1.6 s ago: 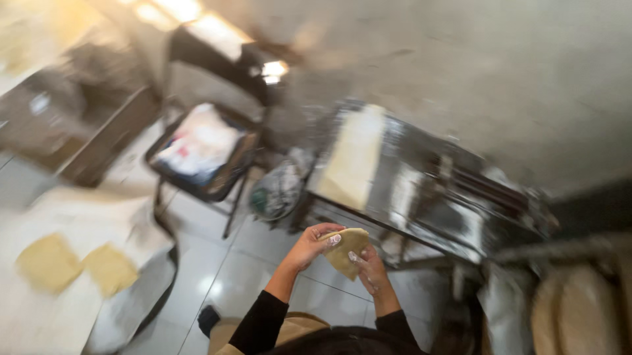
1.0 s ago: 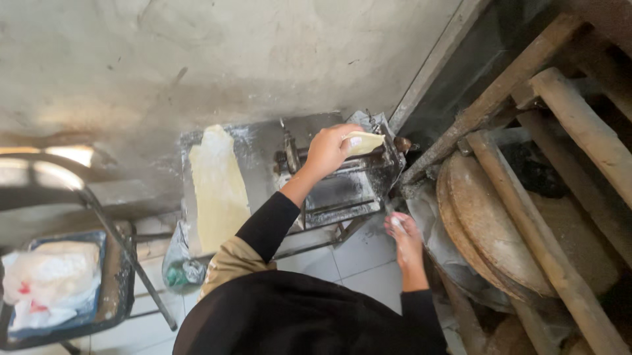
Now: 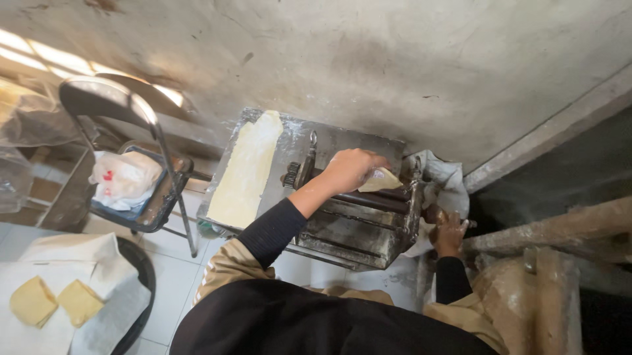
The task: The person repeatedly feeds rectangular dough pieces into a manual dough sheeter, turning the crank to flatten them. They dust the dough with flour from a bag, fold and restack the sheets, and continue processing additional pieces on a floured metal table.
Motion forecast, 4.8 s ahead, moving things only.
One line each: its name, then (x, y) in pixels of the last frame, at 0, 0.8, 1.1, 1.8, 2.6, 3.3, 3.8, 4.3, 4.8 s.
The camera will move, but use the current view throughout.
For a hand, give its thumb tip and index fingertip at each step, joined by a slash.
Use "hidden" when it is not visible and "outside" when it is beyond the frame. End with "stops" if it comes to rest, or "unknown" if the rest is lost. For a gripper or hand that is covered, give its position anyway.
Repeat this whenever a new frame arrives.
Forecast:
small yellow dough sheet: (380, 180) (375, 179) (376, 175) (369, 171) (365, 176) (377, 182) (373, 176) (380, 179) (375, 183)
metal sheeter crank handle: (449, 229) (481, 173) (448, 220) (501, 171) (505, 179) (506, 183) (508, 172) (456, 265) (451, 265)
left hand: (369, 171)/(388, 166) (365, 174)/(382, 169) (367, 168)/(383, 162) (360, 159)/(369, 151) (360, 201)/(369, 191) (361, 191)/(385, 169) (363, 182)/(374, 167) (371, 174)/(381, 167) (372, 170)/(380, 164)
right hand: (437, 219)/(441, 204) (470, 173)/(472, 175) (437, 204)/(442, 204) (487, 168)/(485, 170) (491, 180)/(492, 176) (490, 177)/(492, 178) (488, 172)/(489, 166) (438, 264)/(449, 259) (445, 265)/(446, 251)

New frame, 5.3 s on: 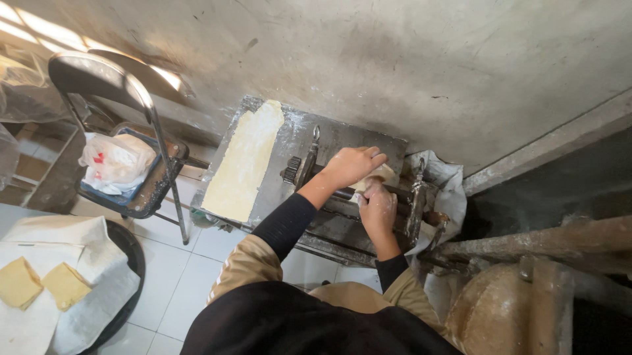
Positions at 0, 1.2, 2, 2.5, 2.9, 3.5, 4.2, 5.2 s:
metal sheeter crank handle: (442, 260) (442, 260) (442, 260) (452, 271) (522, 198) (488, 174) (488, 174) (473, 190)
left hand: (373, 168)/(377, 162) (370, 167)/(379, 161) (373, 169)/(381, 164) (372, 172)/(382, 168) (372, 178)/(381, 175) (371, 174)/(380, 169) stops
right hand: (355, 195)/(367, 187) (360, 211)/(359, 205) (344, 207)/(345, 204) (434, 264)/(446, 262) (505, 194)/(506, 202) (394, 203)/(395, 194) (356, 238)/(372, 223) (456, 200)/(466, 193)

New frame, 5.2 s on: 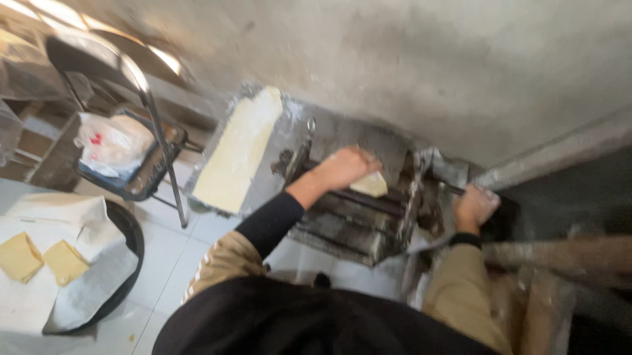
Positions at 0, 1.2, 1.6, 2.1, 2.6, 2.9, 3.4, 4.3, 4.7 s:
small yellow dough sheet: (369, 183) (358, 194) (352, 215) (341, 235) (308, 284) (302, 261) (206, 204) (242, 190) (240, 190)
metal sheeter crank handle: (473, 196) (456, 292) (487, 181) (489, 282) (422, 283) hidden hidden hidden hidden
left hand: (367, 176)/(374, 172) (346, 211)/(347, 203) (340, 236)/(346, 234) (327, 261)/(335, 259) (308, 279)/(317, 272) (283, 276)/(299, 270) (193, 182)/(211, 185) (229, 198)/(228, 185) (233, 184)/(237, 165)
right hand: (457, 204)/(468, 197) (437, 279)/(445, 272) (471, 186)/(477, 185) (463, 286)/(472, 287) (415, 259)/(422, 246) (385, 265)/(385, 264) (235, 187)/(227, 183) (246, 207)/(255, 204) (251, 188)/(257, 176)

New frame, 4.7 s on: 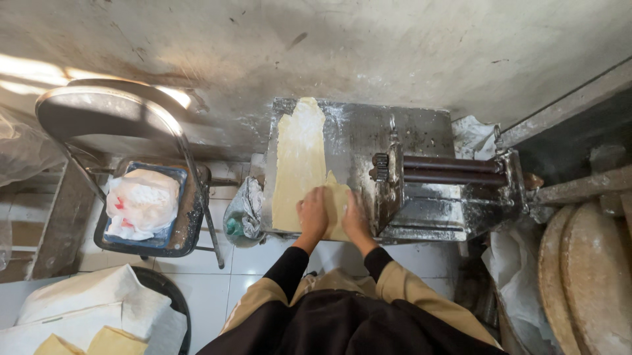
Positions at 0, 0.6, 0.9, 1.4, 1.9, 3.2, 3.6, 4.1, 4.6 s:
small yellow dough sheet: (336, 208) (337, 210) (334, 210) (335, 216) (381, 206) (534, 174) (529, 168) (514, 148) (503, 142)
metal sheeter crank handle: hidden hidden hidden hidden hidden hidden hidden (566, 192) (570, 230)
left hand: (327, 205)/(323, 185) (333, 209)/(325, 187) (330, 187)/(328, 173) (331, 198)/(330, 190) (369, 229)/(374, 215) (495, 182)/(484, 164) (511, 154)/(516, 129) (502, 138)/(513, 125) (493, 138)/(495, 129)
right hand: (346, 203)/(348, 189) (338, 192)/(334, 186) (339, 184)/(337, 174) (343, 195)/(339, 189) (410, 190)/(406, 185) (601, 152)/(593, 144) (550, 140)/(543, 135) (559, 165)/(556, 146) (554, 226)/(561, 227)

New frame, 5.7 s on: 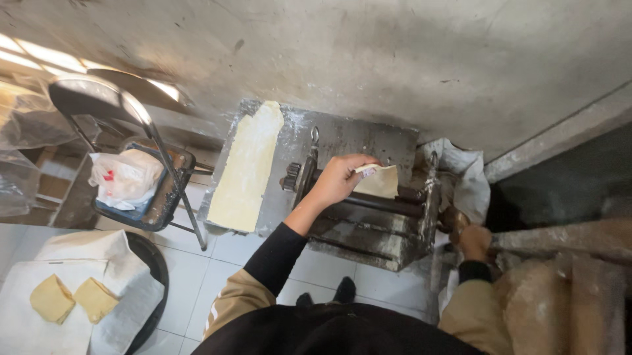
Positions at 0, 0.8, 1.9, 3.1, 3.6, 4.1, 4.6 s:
small yellow dough sheet: (377, 181) (370, 187) (357, 201) (341, 260) (306, 309) (236, 296) (216, 244)
metal sheeter crank handle: (474, 240) (503, 174) (469, 212) (529, 259) (464, 220) (412, 270) hidden
left hand: (367, 171)/(377, 162) (361, 176)/(375, 170) (348, 217)/(349, 206) (335, 279)/(345, 273) (295, 320)/(309, 306) (215, 309)/(230, 293) (201, 272)/(214, 262)
right hand: (452, 226)/(458, 228) (488, 176)/(494, 176) (450, 211)/(464, 208) (495, 261)/(508, 256) (460, 214)/(464, 205) (263, 257)/(234, 277) (223, 216)/(219, 211)

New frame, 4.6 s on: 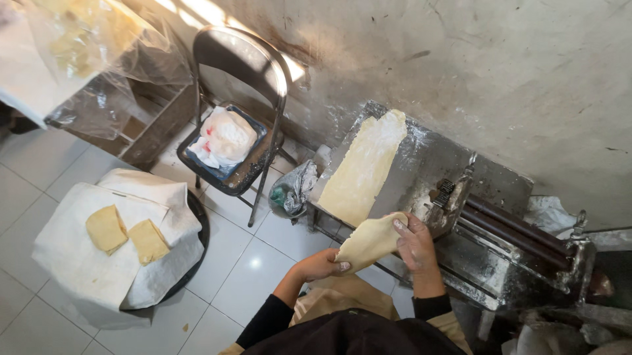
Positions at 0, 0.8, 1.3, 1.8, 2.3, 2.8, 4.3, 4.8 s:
small yellow dough sheet: (370, 243) (372, 166) (363, 168) stops
white plastic flour bag: (223, 137) (223, 137) (223, 137) (232, 130) stops
left hand: (351, 265)/(358, 258) (347, 177)/(346, 170) (237, 142)/(238, 137) (230, 136)/(231, 136) (235, 135)/(235, 134) (323, 175)/(332, 169) (324, 204)/(330, 185) (302, 177)/(303, 161)
right hand: (396, 220)/(391, 214) (392, 130)/(392, 126) (267, 146)/(264, 141) (244, 143)/(244, 145) (245, 131)/(244, 128) (355, 190)/(357, 188) (342, 187)/(356, 173) (361, 152)/(379, 142)

